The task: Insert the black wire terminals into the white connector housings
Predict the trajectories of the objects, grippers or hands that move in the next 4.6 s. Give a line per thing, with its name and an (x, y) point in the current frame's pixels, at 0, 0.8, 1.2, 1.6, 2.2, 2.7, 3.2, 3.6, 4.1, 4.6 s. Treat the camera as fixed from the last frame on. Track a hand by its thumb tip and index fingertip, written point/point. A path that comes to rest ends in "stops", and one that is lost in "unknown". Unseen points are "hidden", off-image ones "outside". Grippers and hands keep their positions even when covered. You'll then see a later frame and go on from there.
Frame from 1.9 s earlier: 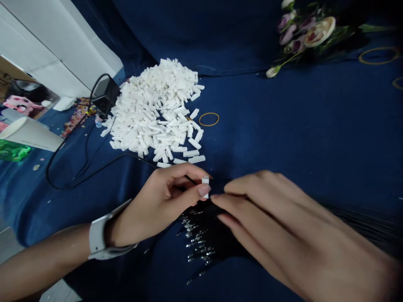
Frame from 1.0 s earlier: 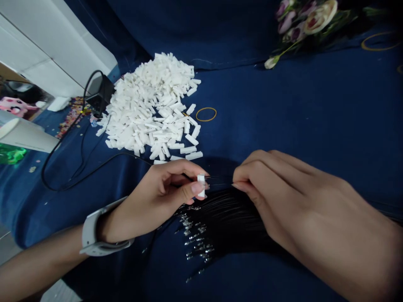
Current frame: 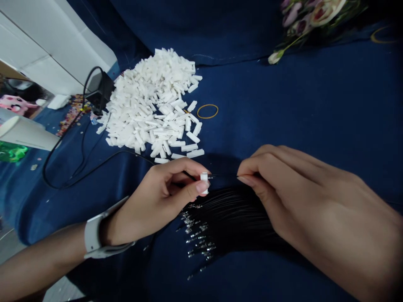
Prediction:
white connector housing: (204, 183) (204, 184) (207, 189) (207, 194) (204, 181) (202, 182) (199, 178) (200, 179) (201, 179) (206, 181)
black wire with metal terminal: (225, 176) (224, 179) (221, 184) (221, 190) hidden hidden hidden hidden hidden hidden
left hand: (209, 183)/(209, 179) (210, 184)/(210, 179) (213, 188)/(213, 186) (214, 194)/(216, 194) (210, 182)/(213, 174) (208, 180)/(209, 173) (205, 177)/(208, 172) (205, 175)/(210, 172) (210, 177)/(208, 175) (216, 185)/(210, 179)
right hand: (262, 181)/(247, 193) (254, 181)/(243, 193) (248, 190)/(228, 193) (246, 194)/(223, 198) (232, 211)/(226, 213) (237, 207)/(230, 215) (248, 195)/(234, 198) (243, 195)/(229, 195) (242, 190)/(228, 197) (235, 195)/(223, 195)

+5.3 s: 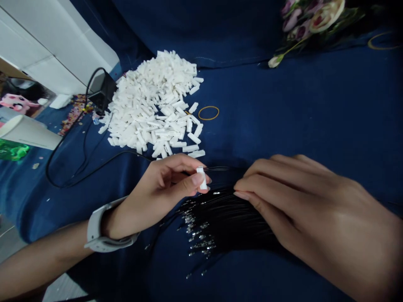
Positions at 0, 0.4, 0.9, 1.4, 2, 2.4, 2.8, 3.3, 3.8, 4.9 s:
white connector housing: (201, 178) (204, 181) (203, 179) (209, 184) (204, 176) (201, 176) (199, 175) (198, 174) (206, 185) (197, 173)
black wire with metal terminal: hidden hidden hidden hidden (220, 194) (224, 186) (223, 183) (222, 186) (217, 194) hidden
left hand: (210, 175)/(207, 172) (213, 179)/(211, 175) (214, 178)/(211, 173) (219, 186)/(217, 177) (212, 175)/(211, 170) (209, 172)/(207, 169) (208, 172)/(205, 168) (208, 172)/(203, 168) (217, 188)/(212, 180) (209, 185)/(203, 156)
right hand: (250, 189)/(239, 201) (244, 194)/(234, 199) (251, 197)/(240, 207) (234, 199)/(236, 210) (243, 198)/(234, 203) (247, 190)/(244, 196) (256, 190)/(243, 195) (259, 190)/(243, 196) (242, 197)/(227, 210) (249, 198)/(232, 201)

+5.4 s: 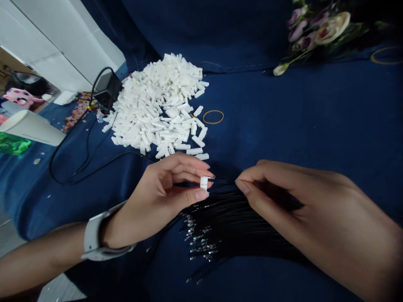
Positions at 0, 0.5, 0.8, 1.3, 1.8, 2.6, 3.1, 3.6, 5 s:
white connector housing: (204, 183) (204, 184) (206, 187) (204, 183) (205, 181) (204, 181) (208, 190) (206, 183) (204, 180)
black wire with metal terminal: hidden hidden hidden hidden (222, 193) (225, 181) (220, 190) hidden hidden
left hand: (216, 192)/(212, 171) (215, 191)/(211, 174) (216, 195)/(214, 183) (215, 193)/(211, 171) (215, 189)/(211, 177) (213, 186)/(210, 178) (216, 196)/(218, 188) (214, 189)/(213, 180) (215, 187)/(211, 176)
right hand: (243, 182)/(243, 193) (238, 194)/(241, 204) (234, 200)/(237, 205) (239, 200)/(230, 197) (249, 196)/(234, 204) (242, 182)/(243, 194) (240, 195)/(229, 205) (239, 222)/(232, 235) (253, 185)/(250, 191)

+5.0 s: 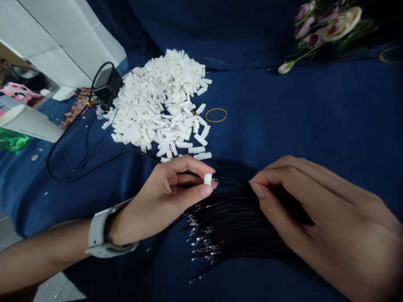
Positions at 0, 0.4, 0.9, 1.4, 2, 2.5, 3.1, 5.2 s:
white connector housing: (208, 180) (208, 179) (208, 181) (213, 189) (215, 195) (210, 184) (213, 189) (206, 184)
black wire with metal terminal: (234, 181) (235, 181) (233, 183) (227, 191) (227, 198) (231, 189) (225, 191) hidden
left hand: (218, 186)/(215, 176) (220, 185)/(215, 174) (219, 187)/(212, 179) (225, 197)/(219, 186) (227, 203)/(224, 192) (225, 193)/(219, 183) (225, 193)/(224, 183) (216, 181)/(216, 175)
right hand: (258, 186)/(255, 191) (259, 184)/(254, 190) (259, 187)/(257, 195) (251, 196)/(236, 200) (256, 205)/(232, 207) (255, 198)/(247, 210) (241, 193)/(240, 205) unknown

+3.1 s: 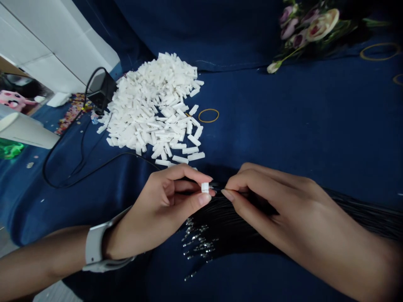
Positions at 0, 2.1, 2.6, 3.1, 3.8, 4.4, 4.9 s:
white connector housing: (205, 188) (198, 183) (199, 184) (201, 187) stops
black wire with metal terminal: hidden hidden hidden (220, 191) (214, 199) hidden hidden
left hand: (217, 191)/(215, 182) (207, 179)/(207, 174) (207, 181)/(204, 173) (213, 184)/(208, 177) (216, 193)/(213, 181) (213, 198)/(214, 176) (210, 196)/(211, 176)

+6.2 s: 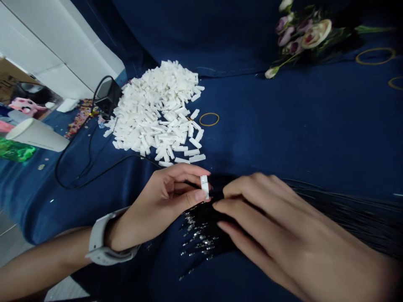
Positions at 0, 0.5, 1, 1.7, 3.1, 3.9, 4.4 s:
left hand: (213, 195)/(212, 176) (211, 192)/(210, 174) (212, 193)/(210, 175) (211, 193)/(210, 178) (215, 199)/(214, 181) (210, 200)/(215, 165) outside/(298, 239)
right hand: (238, 219)/(221, 218) (250, 202)/(237, 218) (251, 199)/(237, 214) (237, 196)/(232, 210) (245, 207)/(231, 218) (238, 180)/(231, 168) unknown

